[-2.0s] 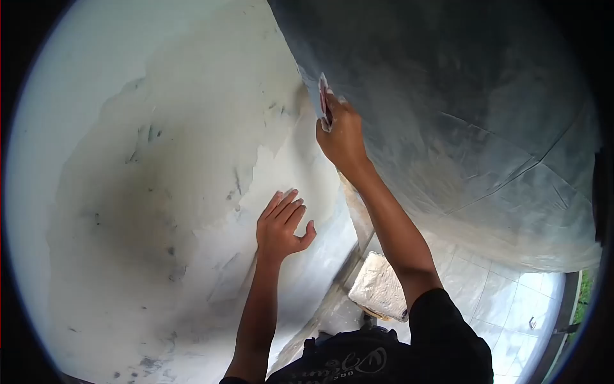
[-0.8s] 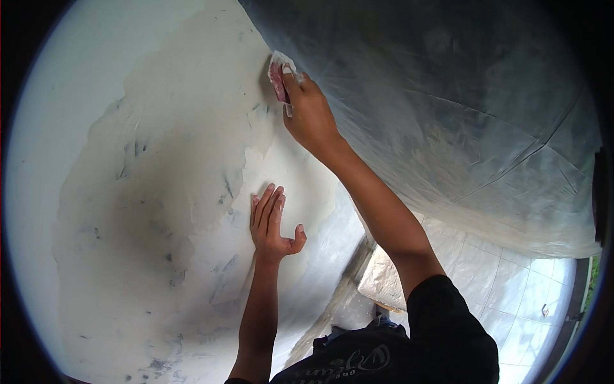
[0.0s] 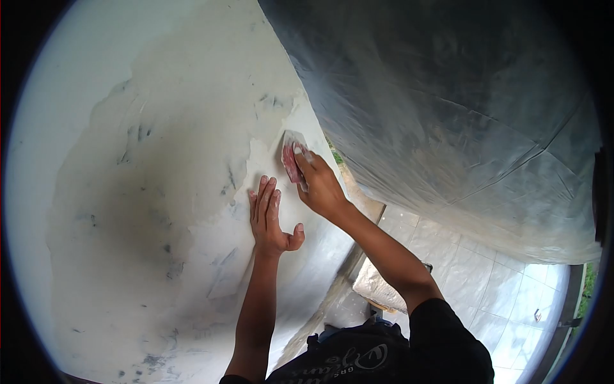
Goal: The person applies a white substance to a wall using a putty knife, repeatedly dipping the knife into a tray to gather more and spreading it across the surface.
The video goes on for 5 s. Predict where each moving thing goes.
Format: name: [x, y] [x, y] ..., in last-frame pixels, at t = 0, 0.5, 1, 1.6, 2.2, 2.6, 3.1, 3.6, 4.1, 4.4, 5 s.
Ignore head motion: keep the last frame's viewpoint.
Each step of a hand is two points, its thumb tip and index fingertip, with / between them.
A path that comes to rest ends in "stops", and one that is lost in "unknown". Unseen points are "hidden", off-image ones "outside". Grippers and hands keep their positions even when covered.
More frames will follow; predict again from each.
red plaster-coated putty knife: [294, 156] [292, 136] [295, 125] [280, 145] [282, 166] [304, 105] [310, 142] [301, 158] [320, 142] [305, 114] [295, 79]
left hand: [298, 221]/[275, 189] [300, 218]/[276, 185] [295, 202]/[274, 167] [294, 202]/[271, 167] [293, 209]/[264, 171] unknown
right hand: [303, 181]/[295, 151] [300, 163]/[295, 132] [302, 151]/[299, 120] [292, 169]/[284, 141] [294, 183]/[284, 158] [306, 129]/[308, 98] [311, 168]/[313, 135] [307, 183]/[303, 154] [318, 160]/[321, 134] [306, 132]/[309, 105] [301, 104]/[302, 76]

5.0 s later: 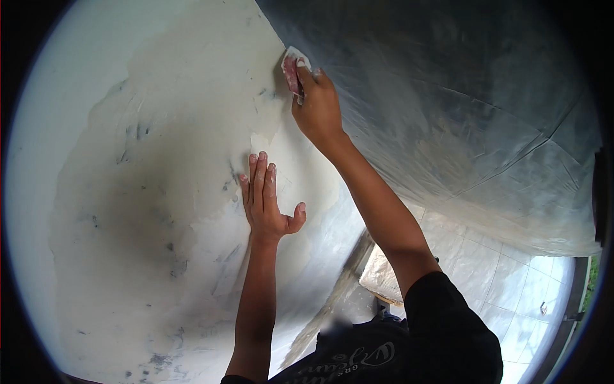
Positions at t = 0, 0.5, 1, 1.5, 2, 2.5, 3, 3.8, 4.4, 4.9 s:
red plaster-coated putty knife: [295, 71] [295, 73] [306, 83] [317, 109] [295, 137] [309, 55] [330, 68] [318, 108] [319, 105] [335, 104]
right hand: [302, 97]/[301, 68] [300, 102]/[299, 70] [312, 111]/[311, 79] [320, 134]/[323, 104] [301, 150]/[299, 116] [320, 63]/[315, 59] [334, 83]/[323, 75] [316, 125]/[314, 96] [321, 126]/[321, 97] [336, 123]/[333, 101]

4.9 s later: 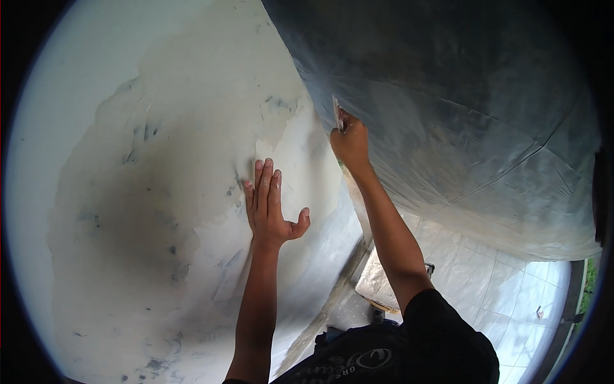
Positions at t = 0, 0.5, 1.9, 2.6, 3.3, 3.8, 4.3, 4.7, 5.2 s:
red plaster-coated putty knife: [338, 113] [311, 126] [293, 131] [358, 193] [382, 281] [395, 286] [403, 278] stops
left hand: [302, 205]/[274, 169] [303, 205]/[276, 169] [300, 205]/[270, 169] [304, 206]/[276, 169] [312, 301]/[290, 270] [336, 304]/[325, 275] [360, 289]/[353, 269] [362, 288]/[357, 272] [366, 282]/[360, 271]
right hand: [338, 132]/[336, 110] [321, 146]/[315, 121] [318, 151]/[303, 125] [360, 211]/[355, 204] [384, 295]/[386, 279] [397, 299]/[400, 284] [407, 285]/[409, 275] [405, 284]/[407, 279] [403, 285]/[407, 281]

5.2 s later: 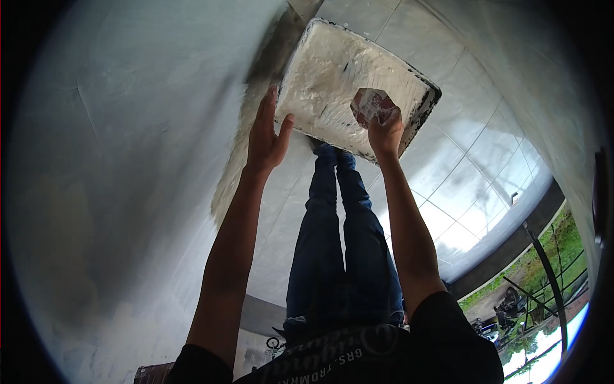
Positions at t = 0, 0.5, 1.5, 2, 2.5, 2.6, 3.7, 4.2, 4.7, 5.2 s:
red plaster-coated putty knife: [371, 107] [335, 86] [301, 85] [316, 86] [307, 90] [305, 100] [322, 84] [331, 88] [311, 80] [306, 87]
left hand: [293, 115]/[275, 88] [289, 103]/[276, 82] [281, 101]/[273, 83] [265, 108]/[259, 101] [257, 117]/[263, 115] stops
right hand: [376, 115]/[384, 109] [339, 97]/[349, 87] [314, 85]/[321, 70] [317, 89]/[324, 72] [310, 99]/[314, 83] [311, 104]/[313, 87] [321, 94]/[328, 77] [333, 99]/[340, 88] [318, 91]/[326, 85] [315, 95]/[322, 86]

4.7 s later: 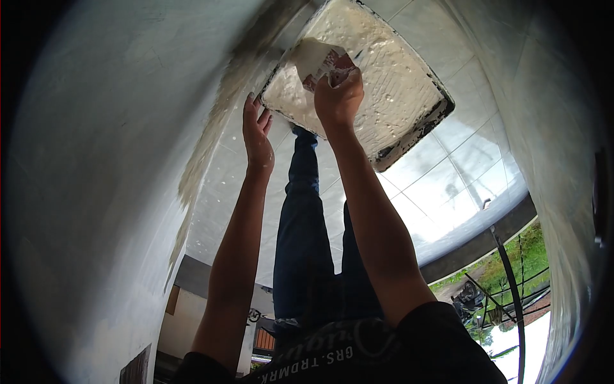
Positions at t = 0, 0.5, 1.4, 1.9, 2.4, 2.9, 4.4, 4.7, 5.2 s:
red plaster-coated putty knife: [319, 64] [311, 72] [324, 75] [324, 57] [319, 65] [308, 79] hidden hidden hidden
right hand: [326, 79]/[337, 74] [320, 83]/[330, 74] [330, 86]/[338, 76] [330, 66]/[337, 57] [329, 76]/[333, 58] [317, 91]/[319, 72] unknown

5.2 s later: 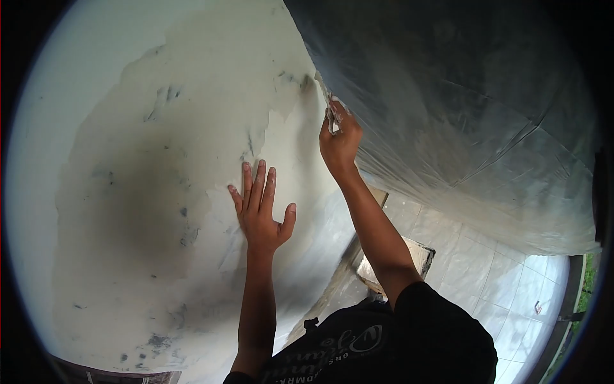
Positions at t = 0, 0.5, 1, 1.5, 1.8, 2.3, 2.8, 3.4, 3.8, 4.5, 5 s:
red plaster-coated putty knife: [326, 99] [305, 122] [305, 91] [319, 88] [299, 148] [300, 147] [307, 127] [303, 148] [304, 99] [300, 136] [329, 95]
right hand: [328, 119]/[332, 100] [308, 151]/[305, 129] [306, 121]/[306, 100] [317, 118]/[320, 96] [303, 170]/[304, 145] [301, 171]/[301, 148] [306, 155]/[307, 133] [305, 170]/[307, 146] [303, 131]/[304, 110] [306, 156]/[304, 134] [322, 115]/[327, 97]

